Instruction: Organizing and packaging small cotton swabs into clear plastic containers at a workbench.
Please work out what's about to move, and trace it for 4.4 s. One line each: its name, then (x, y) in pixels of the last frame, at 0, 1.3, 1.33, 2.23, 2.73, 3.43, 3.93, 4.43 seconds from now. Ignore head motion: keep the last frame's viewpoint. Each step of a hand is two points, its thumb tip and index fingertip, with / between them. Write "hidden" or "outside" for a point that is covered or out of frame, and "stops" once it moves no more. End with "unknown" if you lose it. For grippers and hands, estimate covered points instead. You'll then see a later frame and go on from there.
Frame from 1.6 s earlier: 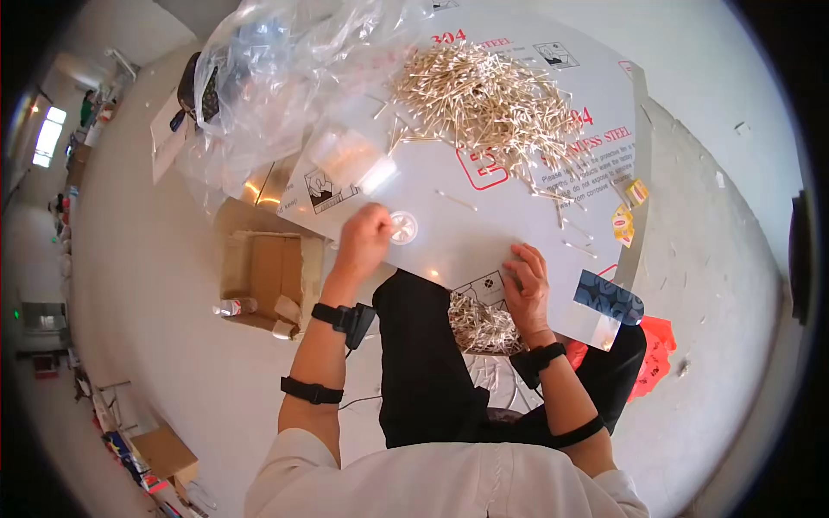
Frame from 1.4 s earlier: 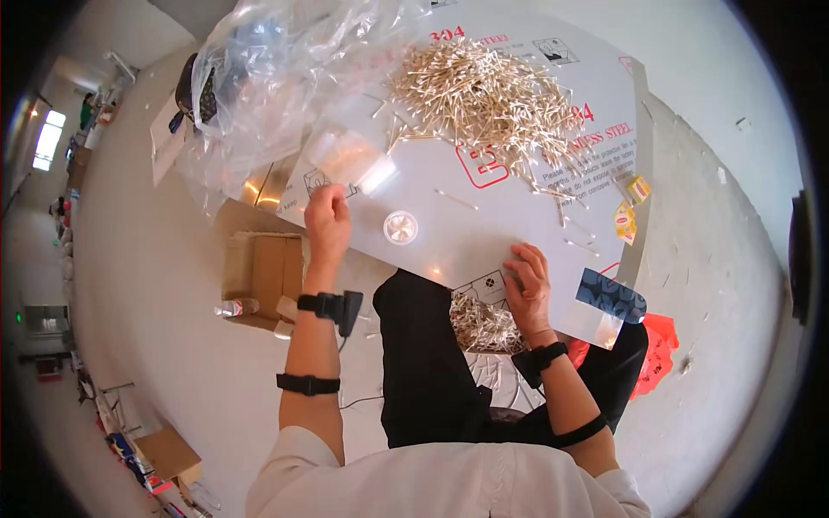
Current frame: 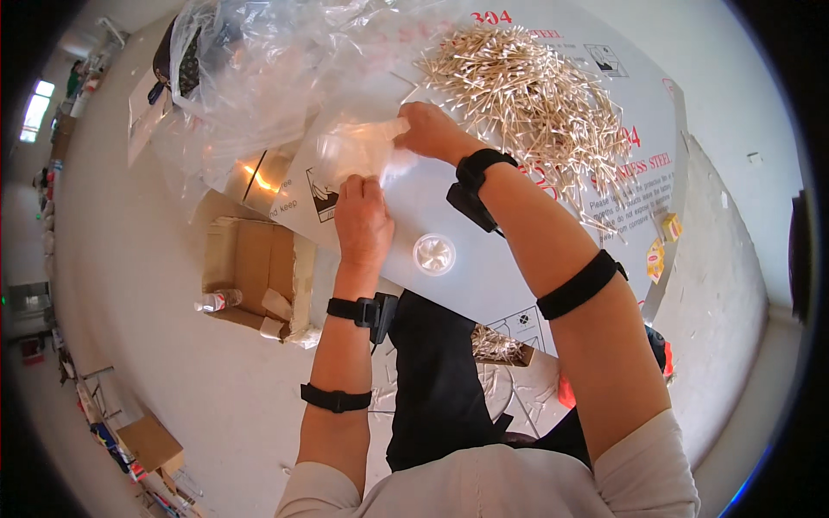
small clear plastic bag: hidden hidden hidden hidden hidden (386, 196) (381, 197) (501, 286)
stack of small clear plastic bags: (355, 148) (379, 147) (377, 148) (363, 150) (355, 156) (369, 153) (364, 145) (373, 161)
left hand: (378, 195)/(375, 183) (358, 186)/(346, 187) (365, 186)/(353, 187) (377, 188)/(368, 195) (377, 182)/(368, 185) (388, 211)/(383, 214) (384, 216)/(381, 216) (492, 280)/(493, 277)
right hand: (399, 139)/(404, 128) (440, 159)/(455, 173) (432, 148)/(451, 165) (363, 123)/(377, 96) (332, 146)/(324, 132) (392, 142)/(365, 102) (401, 161)/(404, 111) (527, 256)/(520, 219)

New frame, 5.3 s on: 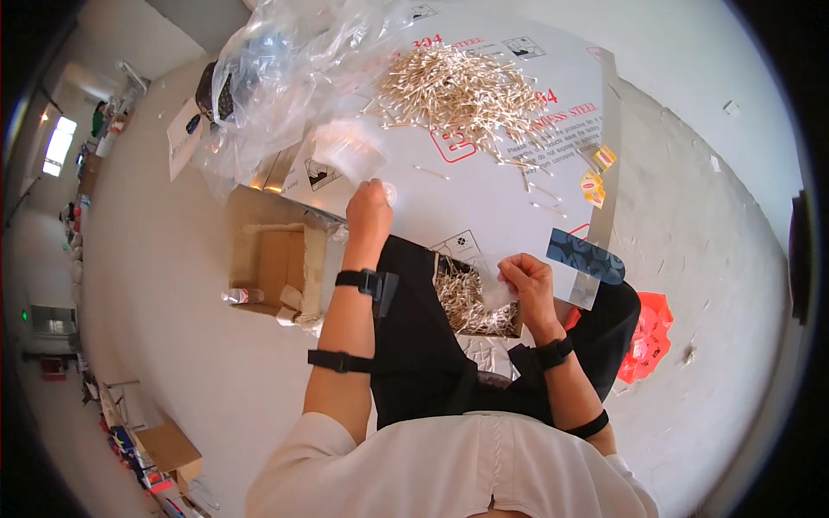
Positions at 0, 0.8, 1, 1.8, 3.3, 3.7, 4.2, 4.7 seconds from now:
small clear plastic bag: (497, 286) (517, 302) (525, 310) (559, 321) (650, 267) (642, 276) (634, 277) (618, 271)
left hand: (381, 193)/(379, 193) (500, 294)/(489, 295) (510, 302)/(500, 303) (538, 308)/(530, 310) (631, 254)/(632, 252) (614, 261)/(617, 258) (608, 258)/(608, 254) (586, 248)/(589, 245)
right hand: (502, 264)/(500, 271) (515, 283)/(520, 288) (513, 292)/(513, 300) (544, 297)/(540, 305) (617, 274)/(614, 281) (610, 280)/(608, 285) (596, 277)/(596, 283) (575, 273)/(578, 283)

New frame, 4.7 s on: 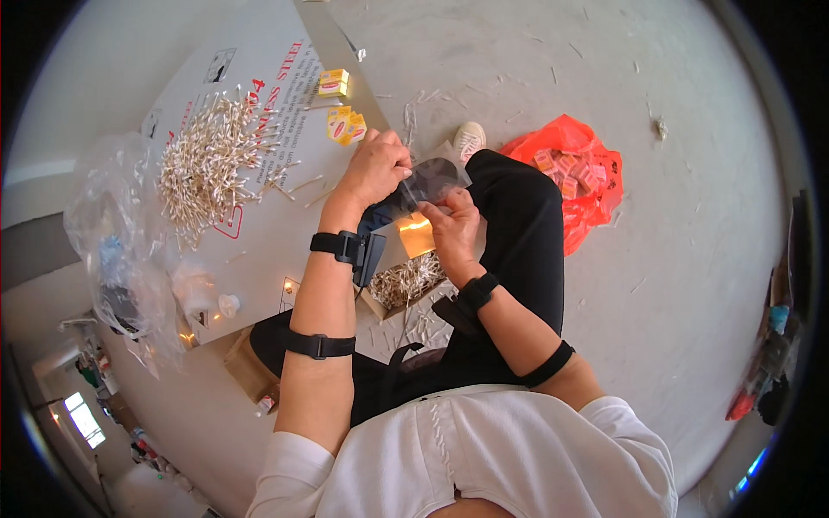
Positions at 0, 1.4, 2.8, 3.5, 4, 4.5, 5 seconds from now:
left hand: (405, 173)/(405, 168) (335, 230)/(326, 226) (332, 232)/(316, 216) (329, 227)/(303, 200) (262, 180)/(262, 179) (290, 214)/(271, 201) (276, 227)/(270, 216)
right hand: (418, 206)/(431, 210) (346, 229)/(344, 226) (352, 222)/(346, 218) (350, 214)/(334, 190) (347, 222)/(337, 193) stops

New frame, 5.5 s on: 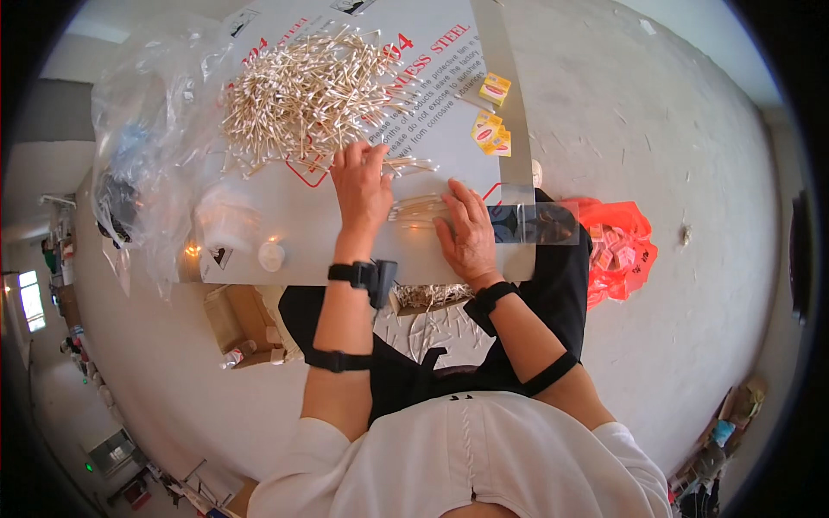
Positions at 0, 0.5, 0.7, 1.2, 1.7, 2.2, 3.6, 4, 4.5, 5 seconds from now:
small bunch of cotton swabs: (417, 211) (417, 211) (422, 208) (429, 205) (427, 190) (416, 208) (434, 197) (433, 220) (419, 217) (417, 215)
left hand: (385, 171)/(386, 154) (402, 176)/(401, 172) (413, 188)/(408, 177) (416, 201)/(412, 187) (429, 203)/(410, 156) (361, 199)/(345, 174) (440, 212)/(417, 167) (434, 224)/(413, 181) (392, 202)/(382, 172) (381, 211)/(371, 182)

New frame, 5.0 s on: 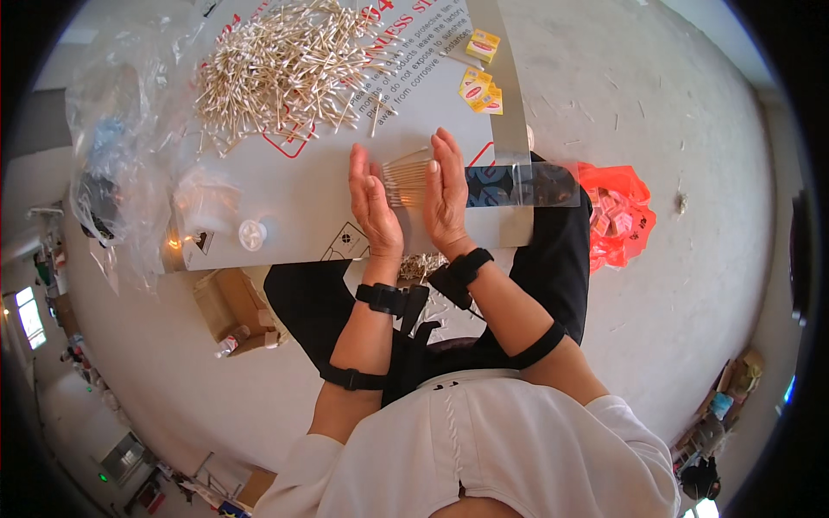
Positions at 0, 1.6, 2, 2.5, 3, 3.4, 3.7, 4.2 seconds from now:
small bunch of cotton swabs: (407, 179) (425, 176) (428, 179) (411, 178) (454, 176) (419, 175) stops
left hand: (368, 176)/(356, 148) (424, 190)/(404, 150) (441, 205)/(412, 157) (360, 203)/(325, 172) (418, 163)/(402, 133) (442, 220)/(422, 172) (382, 178)/(357, 145) (371, 153)/(369, 123)
right hand: (432, 162)/(434, 137) (448, 141)/(443, 120) (475, 150)/(464, 136) (473, 159)/(465, 138) (498, 156)/(488, 138) (468, 174)/(461, 167) (482, 155)/(470, 135) (454, 146)/(444, 126)

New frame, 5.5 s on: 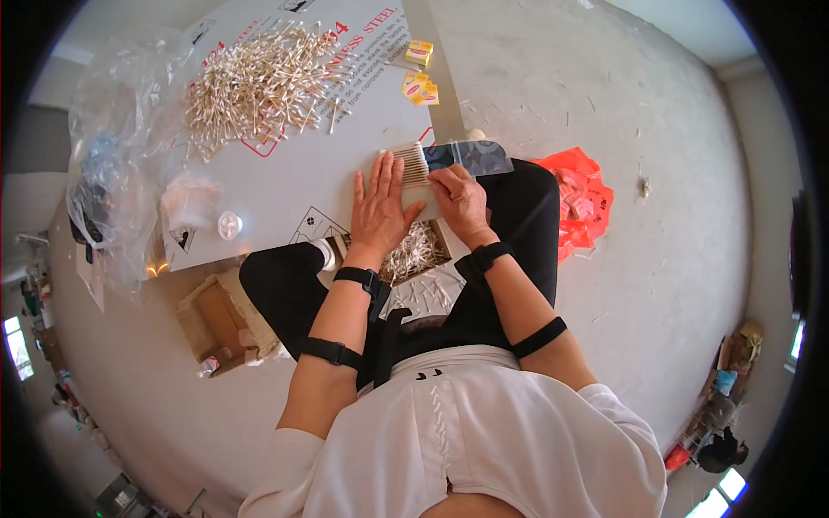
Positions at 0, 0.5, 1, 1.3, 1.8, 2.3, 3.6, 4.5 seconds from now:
right hand: (436, 184)/(432, 178) (434, 182)/(432, 177) (431, 174)/(430, 167) (431, 174)/(429, 168) (431, 170)/(429, 166) (427, 159)/(422, 153) (434, 187)/(429, 157) (453, 167)/(460, 162)

